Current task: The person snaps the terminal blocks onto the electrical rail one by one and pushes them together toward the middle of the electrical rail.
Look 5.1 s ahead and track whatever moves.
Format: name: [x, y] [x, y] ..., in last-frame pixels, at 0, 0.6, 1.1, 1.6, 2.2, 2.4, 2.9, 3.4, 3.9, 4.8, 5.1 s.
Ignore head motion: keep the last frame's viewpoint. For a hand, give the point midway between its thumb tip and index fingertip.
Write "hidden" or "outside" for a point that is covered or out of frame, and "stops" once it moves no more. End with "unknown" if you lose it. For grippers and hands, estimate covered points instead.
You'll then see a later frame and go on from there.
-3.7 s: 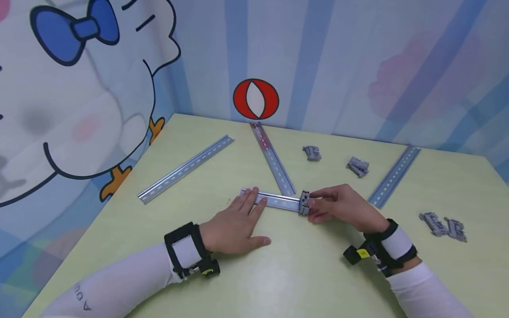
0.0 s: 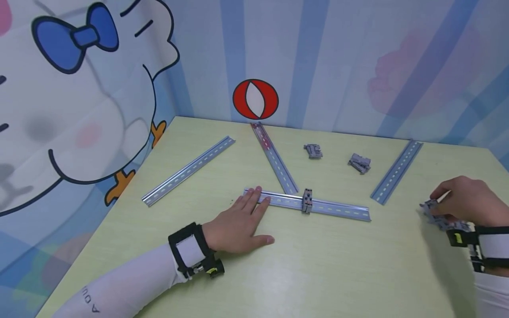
gray terminal block: [429, 208] [404, 205] [377, 212] [371, 212] [368, 211] [368, 211] [368, 212] [368, 211] [363, 211] [349, 211] [342, 210]
right hand: [418, 204] [389, 199] [364, 206] [359, 206] [358, 202] [357, 201] [357, 201] [360, 201] [355, 200] [343, 202] [337, 201]

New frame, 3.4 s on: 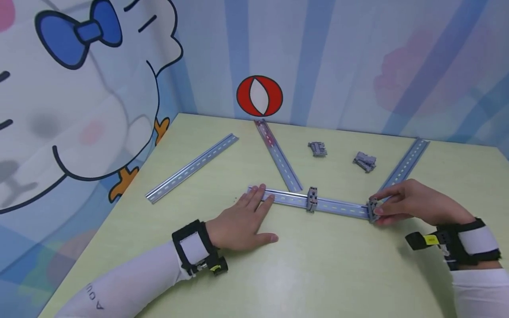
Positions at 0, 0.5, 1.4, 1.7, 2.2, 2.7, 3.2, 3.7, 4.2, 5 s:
gray terminal block: [373, 210] [368, 210] [354, 210] [347, 209] [340, 205] [327, 202] [320, 201] stops
right hand: [365, 201] [361, 199] [348, 201] [342, 200] [335, 196] [323, 196] [317, 195] [314, 194] [312, 194] [310, 195]

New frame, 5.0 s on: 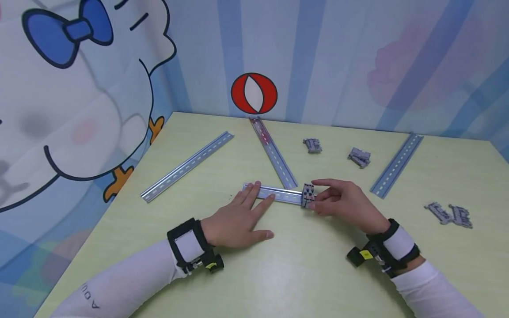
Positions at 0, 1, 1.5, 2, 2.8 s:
gray terminal block: [312, 197] [362, 204] [374, 210] [419, 217] hidden
right hand: [306, 192] [350, 203] [363, 209] [403, 219] unknown

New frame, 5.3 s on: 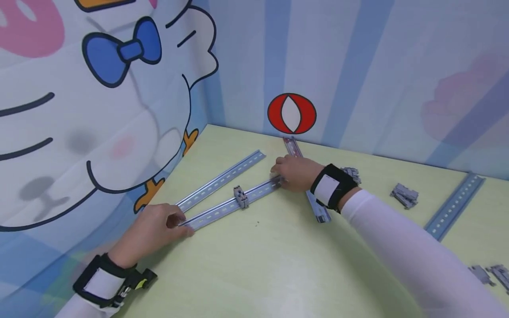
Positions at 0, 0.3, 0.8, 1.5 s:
left hand: [194, 223] [188, 205] [188, 204] unknown
right hand: [274, 178] [265, 161] [259, 159] unknown

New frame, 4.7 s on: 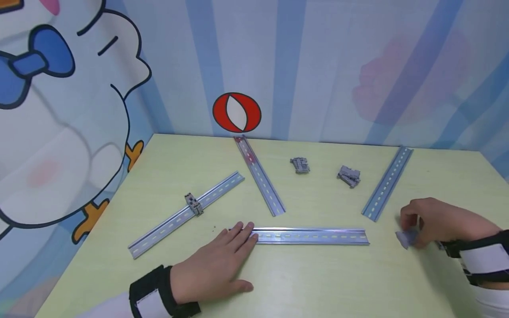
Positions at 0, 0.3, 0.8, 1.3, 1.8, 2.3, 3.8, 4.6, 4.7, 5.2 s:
gray terminal block: [406, 238] [397, 234] [382, 227] [372, 230] [367, 231] [365, 231] [344, 228] [323, 228] [320, 227] [303, 226]
right hand: [397, 233] [389, 231] [375, 226] [359, 225] [356, 224] [354, 223] [339, 219] [320, 218] [317, 218] [299, 217]

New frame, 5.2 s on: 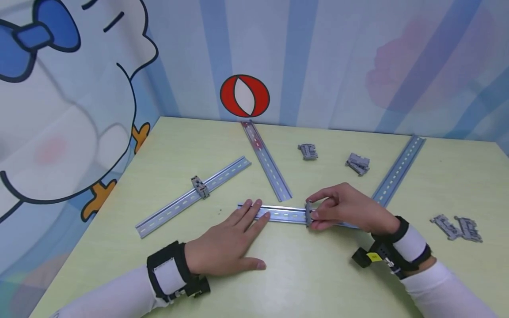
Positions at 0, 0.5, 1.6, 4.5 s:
gray terminal block: [309, 214] [300, 213] stops

